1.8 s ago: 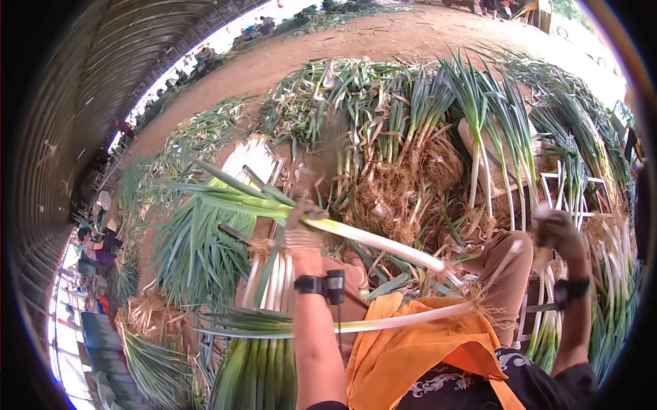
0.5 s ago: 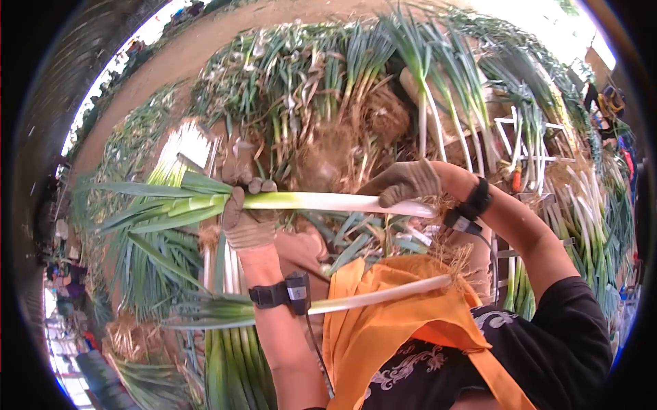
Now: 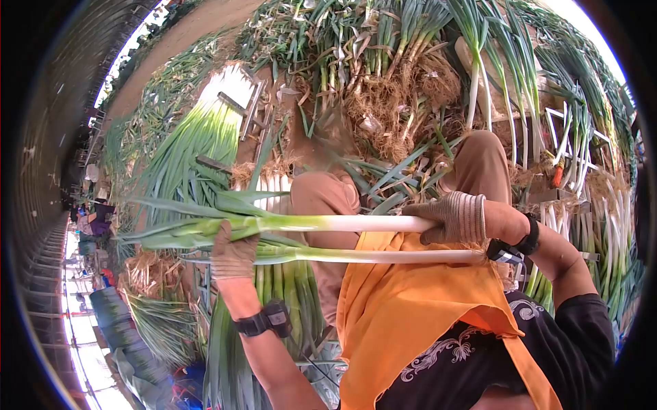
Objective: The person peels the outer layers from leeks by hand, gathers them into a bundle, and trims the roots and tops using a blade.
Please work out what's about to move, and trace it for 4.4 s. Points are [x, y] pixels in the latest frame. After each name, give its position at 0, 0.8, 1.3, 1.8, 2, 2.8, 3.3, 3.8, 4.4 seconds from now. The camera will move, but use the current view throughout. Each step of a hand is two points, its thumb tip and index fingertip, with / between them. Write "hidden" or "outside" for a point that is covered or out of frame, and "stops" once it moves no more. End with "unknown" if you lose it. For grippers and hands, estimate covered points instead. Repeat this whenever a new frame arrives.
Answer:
peeled leek with roots: [298, 222] [363, 238] [334, 236] [352, 226] [346, 223] [147, 190] [176, 279] [225, 261] [225, 271]
slender peeled leek with roots: [313, 254] [313, 254] [341, 258] [377, 243] [364, 239] [147, 225] [160, 281] [207, 246] [207, 256]
left hand: [221, 221]/[228, 210] [268, 257]/[276, 259] [308, 247]/[305, 215] [317, 235]/[317, 226] [323, 235]/[323, 225] [124, 256]/[106, 238] [188, 321]/[175, 320] [230, 290]/[218, 291] [219, 290]/[220, 293]
right hand: [427, 239]/[408, 215] [453, 248]/[447, 236] [449, 249]/[437, 239] [459, 250]/[451, 210] [463, 219]/[452, 194] [315, 75]/[248, 33] [195, 217]/[177, 220] [248, 218]/[233, 217] [246, 215]/[235, 216]

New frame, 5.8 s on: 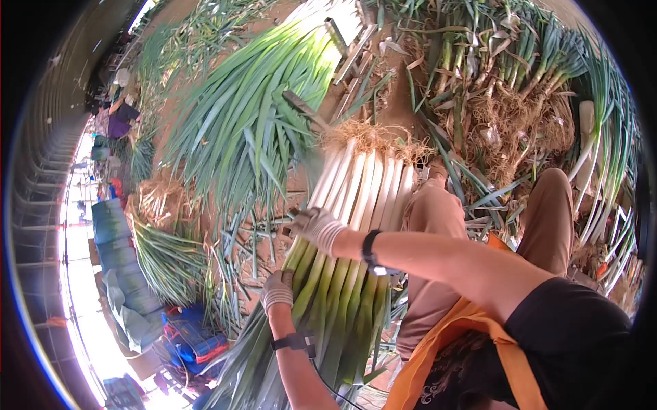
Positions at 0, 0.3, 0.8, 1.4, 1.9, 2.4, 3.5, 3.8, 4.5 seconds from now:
peeled leek with roots: [298, 251] [298, 251] [298, 246] [299, 247] [296, 248] [294, 256] [297, 247] [301, 236] hidden
slender peeled leek with roots: [309, 256] [307, 254] [307, 246] [307, 255] [303, 263] [300, 271] hidden hidden hidden
peeled leek with long dark leaves: hidden hidden hidden hidden hidden hidden [302, 284] [300, 286] [299, 198]
left hand: [288, 270]/[283, 276] [291, 269]/[286, 278] [289, 272]/[284, 280] [305, 275]/[281, 269] [310, 280]/[278, 259] [290, 287]/[273, 270] [295, 283]/[283, 271] [294, 276]/[283, 265] [291, 288]/[281, 271]
right hand: [320, 237]/[296, 225] [307, 235]/[295, 227] [340, 150]/[323, 143] [326, 248]/[323, 244] [323, 254]/[319, 251] [332, 269]/[324, 264] [314, 275]/[308, 270] [314, 271]/[306, 263] [329, 150]/[314, 151]

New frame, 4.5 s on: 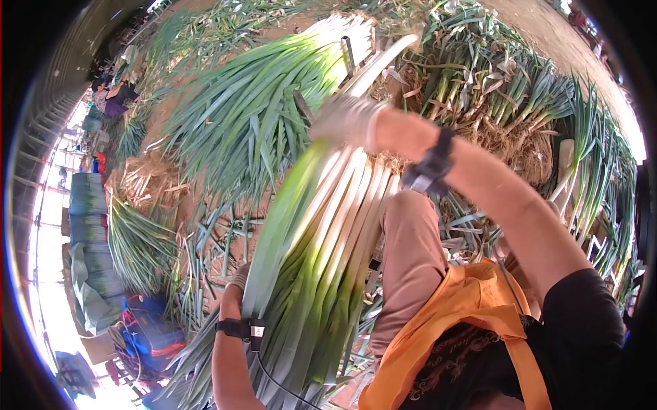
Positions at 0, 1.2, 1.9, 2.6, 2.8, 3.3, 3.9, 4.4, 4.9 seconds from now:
peeled leek with roots: hidden [280, 236] [283, 245] [296, 239] [300, 234] [287, 240] [279, 244] [277, 244] [287, 234]
slender peeled leek with roots: hidden [287, 242] [291, 247] [311, 237] stops
peeled leek with long dark leaves: [318, 152] [535, 173] stops
left hand: [268, 277]/[259, 260] [268, 267]/[260, 254] [275, 285]/[265, 271] [291, 275]/[280, 267] [295, 270]/[282, 259] [303, 270]/[286, 258] [271, 274]/[261, 269] [269, 269]/[258, 257] [282, 268]/[272, 263]
right hand: [337, 136]/[323, 136] [344, 220]/[342, 214] [356, 222]/[346, 216] [334, 224]/[332, 222] [330, 227]/[329, 225] [331, 201]/[324, 197] [325, 203]/[326, 200] [323, 197]/[330, 200] [323, 198]/[333, 201]

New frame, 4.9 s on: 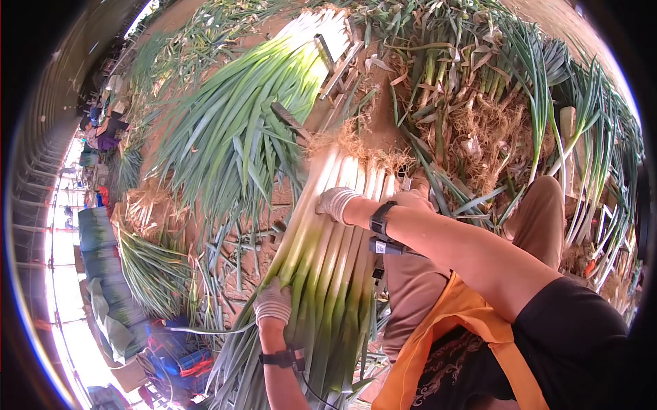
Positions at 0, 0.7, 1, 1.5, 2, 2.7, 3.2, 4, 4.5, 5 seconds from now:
peeled leek with long dark leaves: [537, 156] [537, 156] [537, 156] [537, 156] [537, 156] [530, 148] [561, 143] [595, 150] [564, 150] [564, 150]
thin curved peeled leek: [575, 138] [575, 138] [575, 138] [575, 138] [575, 138] [575, 138] [565, 134] [588, 126] [570, 158] [570, 158]
left hand: [287, 286]/[277, 282] [283, 283]/[280, 280] [238, 334]/[237, 338] [276, 273]/[263, 267] [366, 190]/[345, 180] [511, 143]/[506, 143] [510, 157]/[508, 158] [508, 162]/[506, 162] [506, 161]/[504, 159] [491, 138]/[486, 136]
right hand: [318, 210]/[330, 211] [319, 210]/[324, 209] [331, 214]/[324, 210] [329, 217]/[326, 213] [542, 154]/[538, 143] [527, 166]/[530, 169] [560, 158]/[562, 156] [589, 143]/[588, 148] [515, 104]/[513, 105] [503, 144]/[504, 144]

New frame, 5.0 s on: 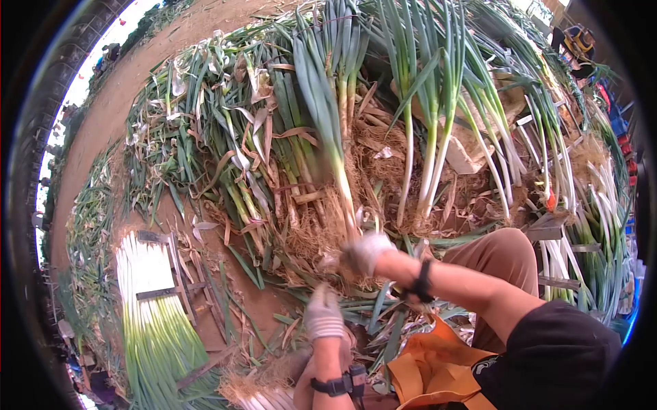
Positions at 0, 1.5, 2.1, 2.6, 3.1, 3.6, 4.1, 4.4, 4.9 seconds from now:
thick leek with broad leaves: [337, 164] outside outside outside outside outside [424, 404] [463, 235] [547, 351]
strip of leek outer skin: hidden hidden hidden hidden hidden outside outside [442, 405] hidden
left hand: [331, 290]/[327, 285] outside outside outside outside outside outside outside outside
right hand: [353, 264]/[355, 257] outside outside unknown

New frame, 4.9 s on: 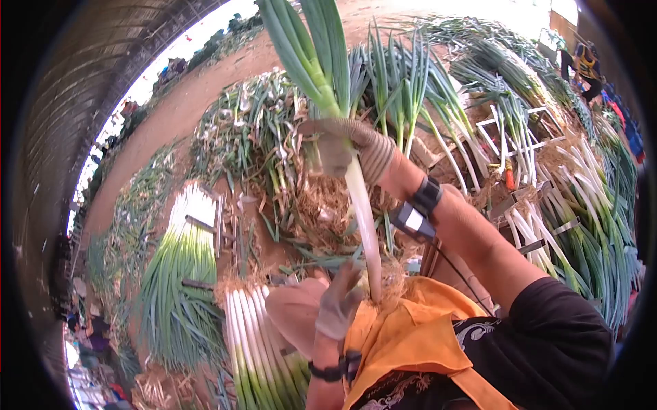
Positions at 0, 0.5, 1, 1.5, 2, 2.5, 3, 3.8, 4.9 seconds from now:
thick leek with broad leaves: [339, 128] [315, 190] [310, 217] [300, 231] [339, 209] [326, 224] [349, 151] [373, 173] [371, 184]
left hand: [364, 289]/[355, 265] [349, 284]/[368, 279] [346, 289]/[338, 288] [306, 278]/[309, 277] [283, 317]/[277, 310] [361, 285]/[367, 276] [355, 317]/[352, 311] [365, 264]/[361, 257] [359, 309]/[354, 308]
right hand: [332, 121]/[304, 130] [332, 184]/[288, 208] [297, 230]/[286, 224] [284, 247]/[289, 244] [323, 215]/[325, 217] [314, 237]/[298, 243] [318, 142]/[316, 151] [353, 175]/[358, 184] [351, 182]/[359, 198]

